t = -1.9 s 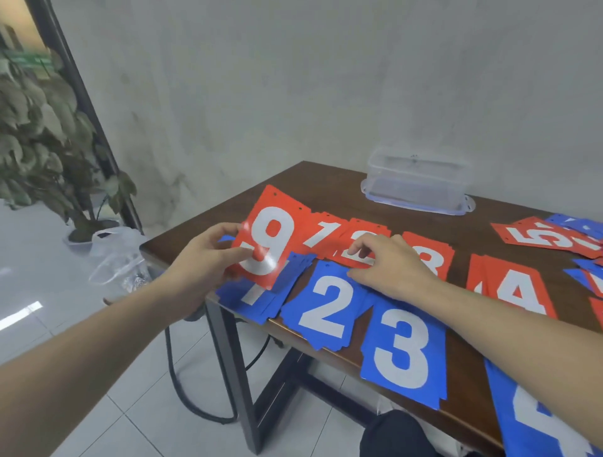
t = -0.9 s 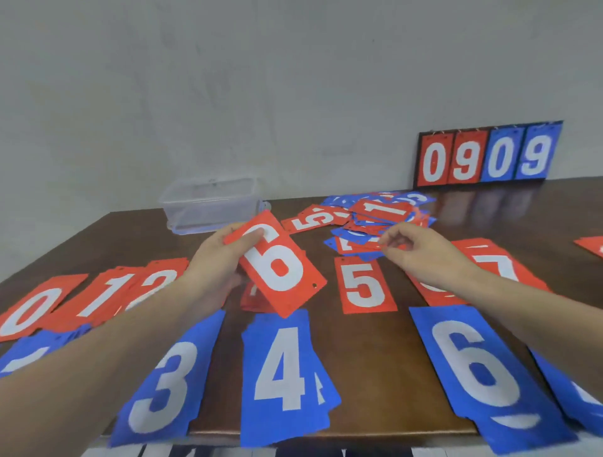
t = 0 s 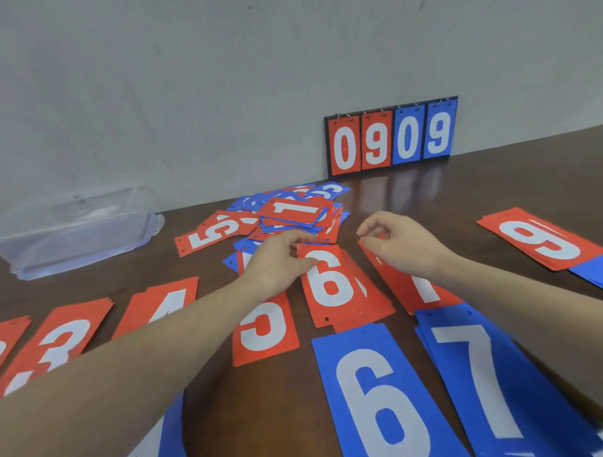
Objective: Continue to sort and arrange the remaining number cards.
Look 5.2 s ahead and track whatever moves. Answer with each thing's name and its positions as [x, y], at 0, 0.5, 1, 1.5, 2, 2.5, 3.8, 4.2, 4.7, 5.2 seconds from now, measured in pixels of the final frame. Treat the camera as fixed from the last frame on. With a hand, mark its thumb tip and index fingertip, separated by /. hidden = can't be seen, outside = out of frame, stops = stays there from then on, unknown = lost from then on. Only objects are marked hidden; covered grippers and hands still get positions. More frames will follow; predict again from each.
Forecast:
red 9 card: [328, 282] [316, 256] [415, 226] [546, 225] [548, 233] [508, 234] stops
red 5 card: [209, 235] [209, 235] [209, 235] [209, 235] [209, 235] [209, 235] [216, 225] [198, 224] [172, 236] [79, 281]
red 1 card: [293, 209] [293, 209] [293, 209] [293, 209] [293, 209] [293, 209] [289, 204] [283, 194] [278, 233] [223, 282]
left hand: [318, 256]/[319, 237] [308, 232]/[301, 209] [369, 227]/[360, 206] [453, 198]/[452, 183] [424, 212]/[435, 208] [311, 228]/[320, 222] [221, 242]/[215, 216] [186, 226]/[175, 202] [155, 246]/[141, 226] [37, 303]/[47, 275]
right hand: [364, 237]/[359, 237] [336, 206]/[325, 219] [431, 233]/[437, 232] [550, 223]/[544, 212] [539, 230]/[538, 215] [394, 227]/[388, 224] [302, 210]/[297, 182] [296, 191]/[293, 183] [291, 240]/[296, 230] [238, 279]/[232, 255]

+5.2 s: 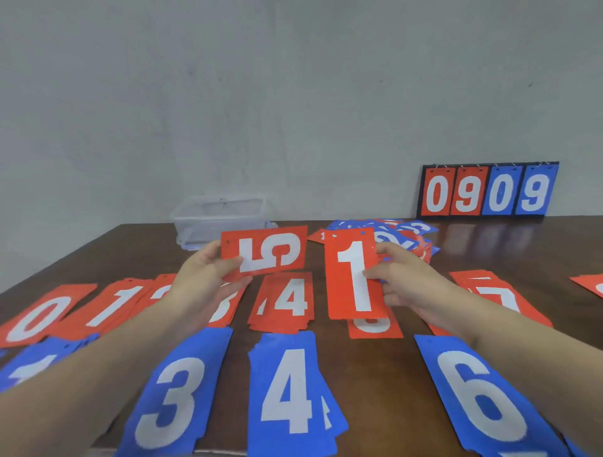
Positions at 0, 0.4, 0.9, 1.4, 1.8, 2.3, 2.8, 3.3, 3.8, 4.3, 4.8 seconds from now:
red 5 card: [266, 251] [162, 266] [36, 311] [37, 321] [93, 315] [233, 295] [359, 303] stops
red 1 card: [354, 273] [262, 284] [146, 293] [111, 300] [123, 299] stops
red 1 card: [318, 236] [318, 236] [318, 236] [318, 236] [318, 236] [318, 236] [318, 236] [318, 236] [337, 240] [328, 245] [324, 237]
blue 2 card: [396, 240] [396, 240] [396, 240] [396, 240] [396, 240] [396, 240] [396, 240] [396, 240] [387, 242] stops
left hand: [241, 258]/[247, 243] [131, 264]/[132, 257] outside [4, 313]/[5, 296] [73, 293]/[73, 276] [227, 266]/[227, 251] [347, 277]/[343, 264] [350, 269]/[347, 257] [336, 242]/[333, 236] [335, 247]/[323, 236] [326, 242]/[312, 223]
right hand: [364, 273]/[360, 256] [276, 286]/[282, 255] [174, 273]/[173, 260] [131, 277]/[129, 271] [156, 267]/[159, 257] [302, 252]/[299, 252] [406, 262]/[404, 263] [412, 255]/[407, 255] [398, 244]/[391, 232] [380, 243]/[385, 231] [391, 243]/[393, 219]

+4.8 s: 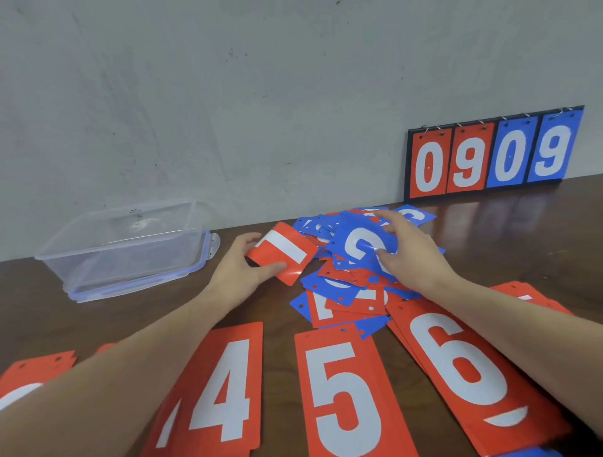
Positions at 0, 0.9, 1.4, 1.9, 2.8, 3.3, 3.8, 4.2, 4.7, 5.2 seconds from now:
red 1 card: [283, 252] [204, 345] outside outside outside stops
blue 2 card: [366, 245] [307, 332] [159, 414] outside outside outside outside stops
left hand: [284, 262]/[263, 234] [193, 357]/[192, 299] outside outside outside outside outside [246, 354]/[262, 330] [292, 281]/[295, 262] [294, 267]/[282, 272]
right hand: [379, 250]/[377, 214] [305, 358]/[317, 254] [143, 387]/[148, 323] [28, 398]/[31, 364] outside outside [127, 418]/[107, 415] [337, 320]/[328, 314] [392, 269]/[384, 257] [375, 247]/[370, 232]

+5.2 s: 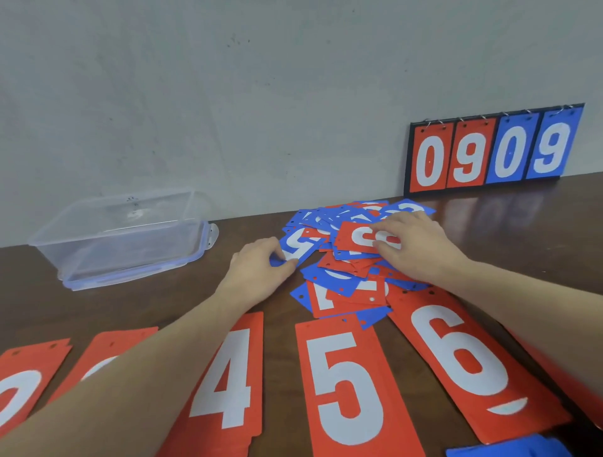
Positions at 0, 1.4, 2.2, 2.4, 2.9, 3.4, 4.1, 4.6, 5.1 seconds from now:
blue 5 card: [299, 246] [287, 247] [252, 346] [264, 373] outside outside stops
red 6 card: [367, 237] [390, 238] [402, 332] [430, 350] [540, 419] outside [509, 362] [474, 358] [474, 358]
left hand: [294, 258]/[282, 262] [261, 260]/[263, 244] [213, 387]/[210, 304] [201, 399]/[191, 300] outside outside/[384, 444] [397, 380]/[405, 369] [332, 298]/[343, 293] [337, 262]/[345, 250]
right hand: [375, 239]/[371, 225] [401, 219]/[394, 207] [409, 321]/[418, 249] [434, 336]/[447, 265] [541, 379]/[541, 298] [602, 357]/[592, 295] [497, 293]/[496, 268] [447, 284]/[442, 266] [385, 258]/[388, 236]

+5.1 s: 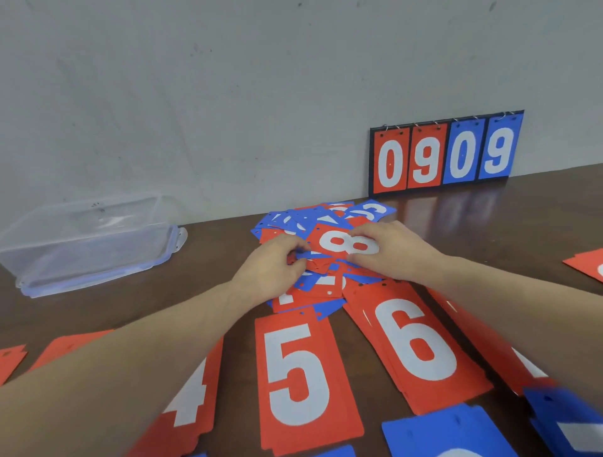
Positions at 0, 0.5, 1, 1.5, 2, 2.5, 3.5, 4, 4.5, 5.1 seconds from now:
red 8 card: [347, 243] [367, 232] [387, 215] [387, 210] [368, 240] [331, 289] [314, 369] [427, 357] outside outside
blue 4 card: hidden [324, 237] [355, 237] [353, 230] [305, 262] [169, 365] outside outside outside hidden
left hand: [300, 260]/[308, 248] [309, 241]/[312, 234] [364, 239]/[338, 222] [358, 238]/[338, 221] [302, 274]/[293, 227] [174, 327]/[178, 275] outside outside [406, 375]/[416, 374] [569, 316]/[601, 324]
right hand: [344, 254]/[349, 234] [368, 236]/[380, 217] [388, 215]/[392, 211] [389, 208]/[394, 202] [364, 245]/[372, 225] [333, 289]/[328, 263] [316, 367]/[322, 293] [410, 311]/[401, 279] outside outside

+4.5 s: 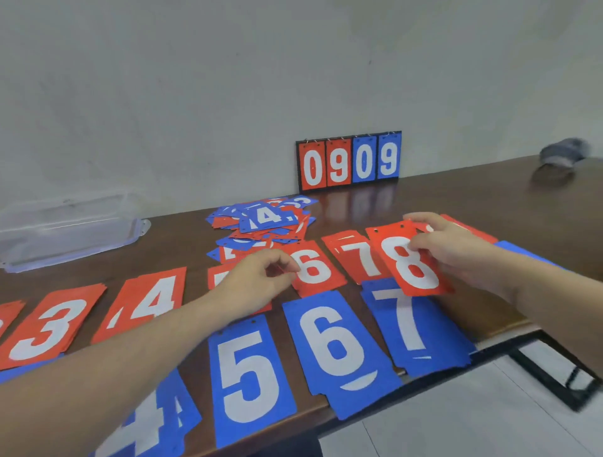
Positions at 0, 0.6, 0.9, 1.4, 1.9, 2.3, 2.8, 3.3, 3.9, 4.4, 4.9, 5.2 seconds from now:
red 8 card: [409, 261] [487, 231] [449, 230] [422, 246] [418, 252] [411, 240] [411, 240] [411, 240] hidden hidden hidden hidden
blue 4 card: [266, 217] [266, 217] [266, 217] [266, 217] [266, 217] [266, 217] [266, 217] [236, 226] [231, 229] [235, 233] [237, 234] [225, 224]
blue 7 card: hidden hidden hidden hidden hidden hidden hidden [272, 224] [269, 223] [285, 236] [287, 223] [287, 226]
blue 5 card: hidden hidden hidden hidden hidden hidden hidden [246, 204] [246, 204] [260, 210] [263, 205] [255, 206]
left hand: [294, 273]/[299, 271] [389, 243]/[398, 243] [388, 232]/[395, 231] [373, 231]/[379, 232] [365, 232]/[371, 232] [328, 230]/[335, 228] [253, 226]/[257, 215] [233, 224]/[234, 224] [230, 230]/[220, 211] [234, 233]/[225, 219] [236, 234]/[229, 225] [229, 230]/[222, 213]
right hand: [408, 249]/[401, 224] [491, 217]/[478, 212] [456, 216]/[448, 204] [421, 232]/[419, 216] [420, 235]/[416, 229] [394, 231]/[392, 223] [309, 216]/[304, 210] [277, 221]/[279, 218] [267, 226]/[275, 201] [277, 225]/[282, 204] [287, 211]/[284, 205] [290, 216]/[283, 214]

